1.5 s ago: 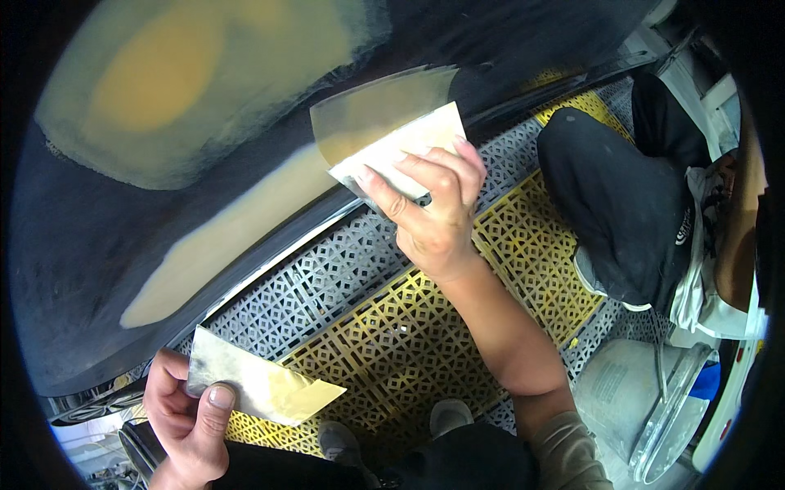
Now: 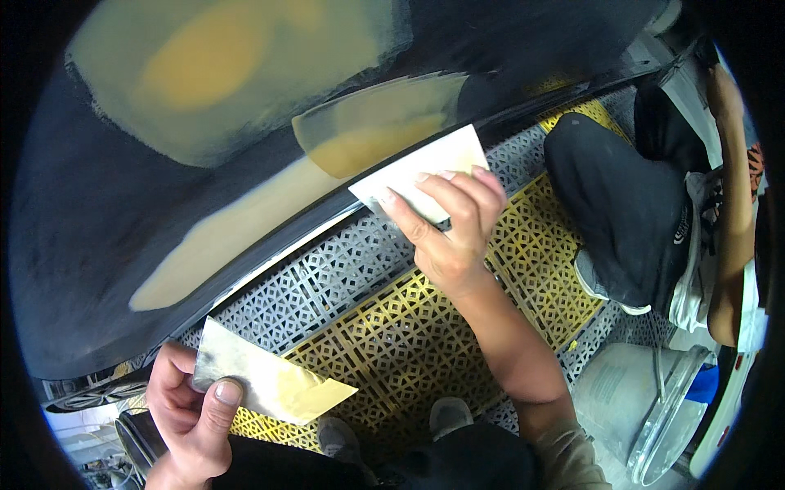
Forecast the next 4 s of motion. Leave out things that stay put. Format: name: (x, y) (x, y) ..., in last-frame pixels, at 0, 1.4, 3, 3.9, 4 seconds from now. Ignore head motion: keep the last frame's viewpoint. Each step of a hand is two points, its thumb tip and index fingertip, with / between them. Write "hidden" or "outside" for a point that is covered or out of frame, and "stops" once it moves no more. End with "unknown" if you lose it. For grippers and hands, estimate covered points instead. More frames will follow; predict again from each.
rectangular metal putty spreader: (423, 179) (435, 204) (396, 236) (370, 165) (366, 157)
angled metal putty blade with yellow filler: (266, 375) (252, 357) (235, 334) (187, 340) (190, 337)
left hand: (229, 382)/(207, 377) (218, 370)/(198, 362) (202, 364)/(188, 345) (171, 372)/(146, 361) (172, 369)/(147, 357)
right hand: (398, 215)/(387, 201) (427, 234)/(408, 218) (410, 268)/(391, 238) (343, 211)/(317, 195) (341, 201)/(312, 185)

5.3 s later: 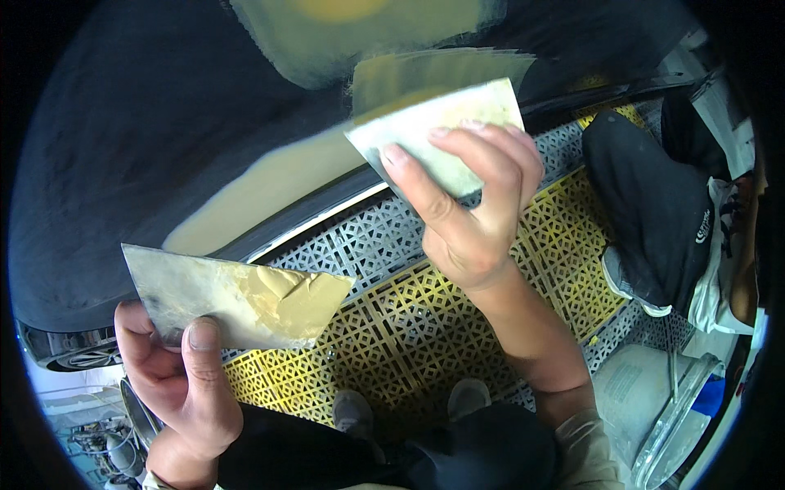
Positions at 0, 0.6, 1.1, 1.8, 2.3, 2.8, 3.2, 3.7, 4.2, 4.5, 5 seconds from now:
rectangular metal putty spreader: (439, 137) (414, 138) (439, 167) (391, 138) (424, 181) (381, 117) (402, 158) (455, 141) (433, 101) (431, 137) (478, 117)
angled metal putty blade with yellow filler: (233, 300) (217, 321) (218, 331) (215, 326) (210, 344) (208, 344) (219, 334) (224, 331) (241, 313) (249, 310) (250, 318)
left hand: (199, 330)/(174, 308) (183, 349)/(163, 320) (185, 360)/(159, 325) (177, 351)/(161, 314) (176, 371)/(156, 323) (174, 373)/(154, 320) (181, 362)/(160, 307) (186, 354)/(168, 321) (204, 331)/(188, 301) (211, 323)/(195, 297) (212, 335)/(191, 308)
right hand: (401, 183)/(390, 163) (388, 181)/(370, 162) (402, 197)/(391, 185) (366, 181)/(347, 161) (393, 216)/(382, 205) (354, 157)/(327, 130) (381, 193)/(364, 180) (416, 182)/(409, 167) (409, 141)/(389, 119) (407, 176)/(394, 162) (451, 148)/(443, 128)

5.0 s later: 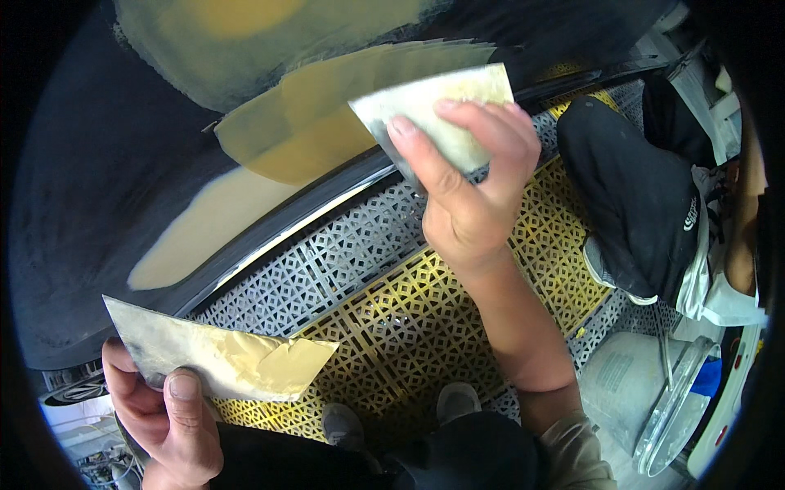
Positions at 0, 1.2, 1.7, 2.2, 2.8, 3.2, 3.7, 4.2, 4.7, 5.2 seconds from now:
rectangular metal putty spreader: (435, 120) (468, 157) (383, 254) (407, 224) (415, 99) (412, 142) (468, 119) (428, 124) (480, 114) (455, 99)
angled metal putty blade with yellow filler: (213, 355) (245, 349) (223, 297) (175, 289) (258, 343) (261, 332) (266, 338) (264, 333) (268, 333) (275, 326)
left hand: (178, 377)/(158, 349) (204, 373)/(183, 346) (190, 333)/(169, 313) (153, 329)/(134, 325) (233, 375)/(198, 347) (235, 362)/(202, 341) (233, 374)/(201, 349) (236, 357)/(196, 339) (241, 359)/(208, 343) (249, 346)/(216, 335)
right hand: (408, 156)/(395, 135) (437, 188)/(426, 177) (415, 276)/(391, 260) (404, 259)/(383, 251) (403, 141)/(378, 109) (394, 181)/(379, 165) (440, 151)/(429, 129) (410, 161)/(393, 144) (449, 147)/(448, 124) (431, 135)/(418, 116)

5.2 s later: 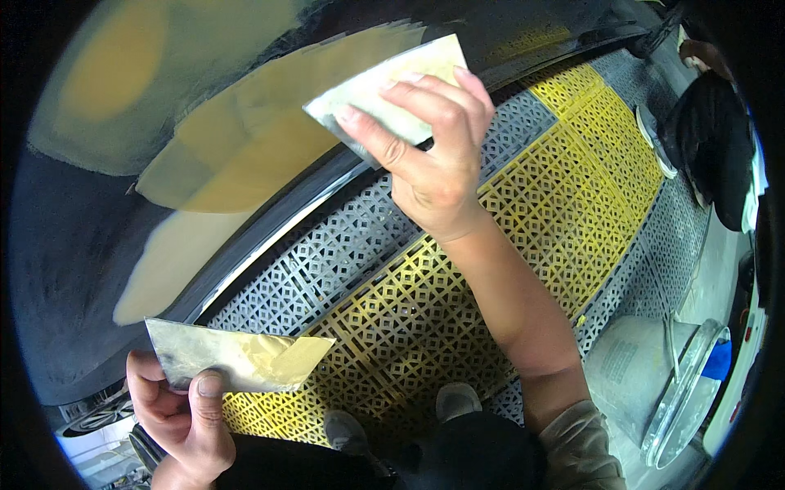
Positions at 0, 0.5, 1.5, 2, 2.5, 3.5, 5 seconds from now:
rectangular metal putty spreader: (390, 96) (415, 139) (349, 253) (407, 65) (382, 126) (406, 85) (422, 105)
angled metal putty blade with yellow filler: (233, 358) (242, 358) (166, 328) (238, 368) (240, 363) (249, 363) (260, 362)
left hand: (208, 379)/(184, 369) (212, 385)/(185, 370) (146, 366)/(125, 352) (202, 396)/(168, 370) (207, 387)/(181, 364) (223, 384)/(194, 368) (229, 376)/(199, 363)
right hand: (371, 140)/(349, 122) (404, 171)/(380, 159) (360, 281)/(342, 279) (405, 112)/(364, 74) (370, 173)/(348, 156) (392, 131)/(367, 112) (404, 142)/(385, 128)

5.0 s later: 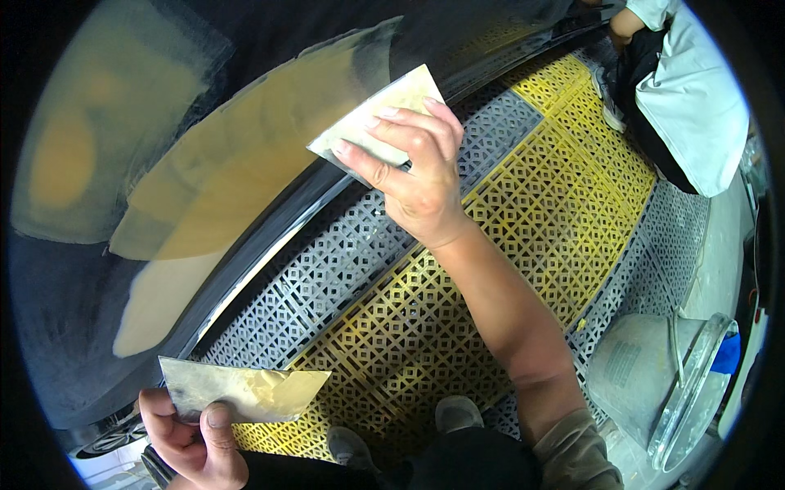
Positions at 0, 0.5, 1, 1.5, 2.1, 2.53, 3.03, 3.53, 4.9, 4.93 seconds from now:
rectangular metal putty spreader: (380, 126) (423, 165) (337, 294) (417, 144) (401, 92) (419, 124) (388, 79) (416, 148) (293, 354) (312, 343)
angled metal putty blade with yellow filler: (239, 392) (235, 387) (194, 363) (198, 388) (240, 402) (245, 404) (236, 411) (236, 409) (124, 395) (138, 398)
left hand: (211, 406)/(187, 394) (206, 407)/(184, 392) (183, 396)/(154, 386) (173, 413)/(141, 391) (204, 416)/(176, 400) (212, 422)/(184, 401) (204, 428)/(174, 401) (203, 428)/(172, 397) (122, 422)/(103, 410) (130, 424)/(109, 411)
right hand: (365, 167)/(343, 156) (403, 208)/(385, 187) (343, 336)/(320, 332) (422, 173)/(397, 152) (392, 130)/(369, 114) (412, 157)/(391, 144) (375, 121)/(348, 94) (402, 185)/(383, 172) (310, 364)/(299, 356) (321, 348)/(312, 337)

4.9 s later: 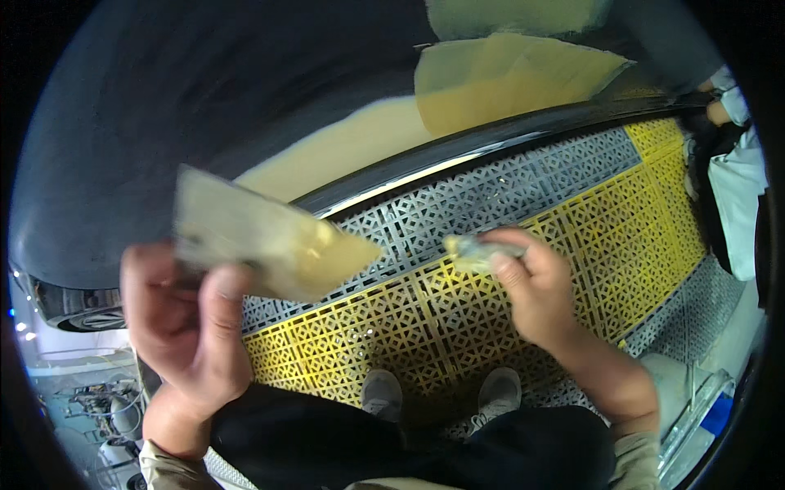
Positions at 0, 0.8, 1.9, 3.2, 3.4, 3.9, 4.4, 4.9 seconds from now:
rectangular metal putty spreader: (482, 251) (449, 126) (446, 107) (430, 98) (421, 122) (440, 154) (427, 163) (383, 128)
angled metal putty blade with yellow filler: (267, 241) (334, 372) (324, 355) (323, 359) (315, 356) (302, 354) (321, 351) (300, 352)
left hand: (227, 276)/(191, 250) (300, 376)/(268, 356) (296, 362)/(266, 338) (298, 364)/(269, 345) (289, 362)/(263, 344) (288, 362)/(275, 344) (296, 361)/(266, 338) (275, 360)/(252, 340)
right hand: (495, 256)/(479, 247) (438, 160)/(414, 125) (418, 141)/(408, 113) (417, 128)/(391, 95) (396, 153)/(381, 131) (418, 183)/(406, 171) (394, 209)/(379, 189) (359, 160)/(339, 137)

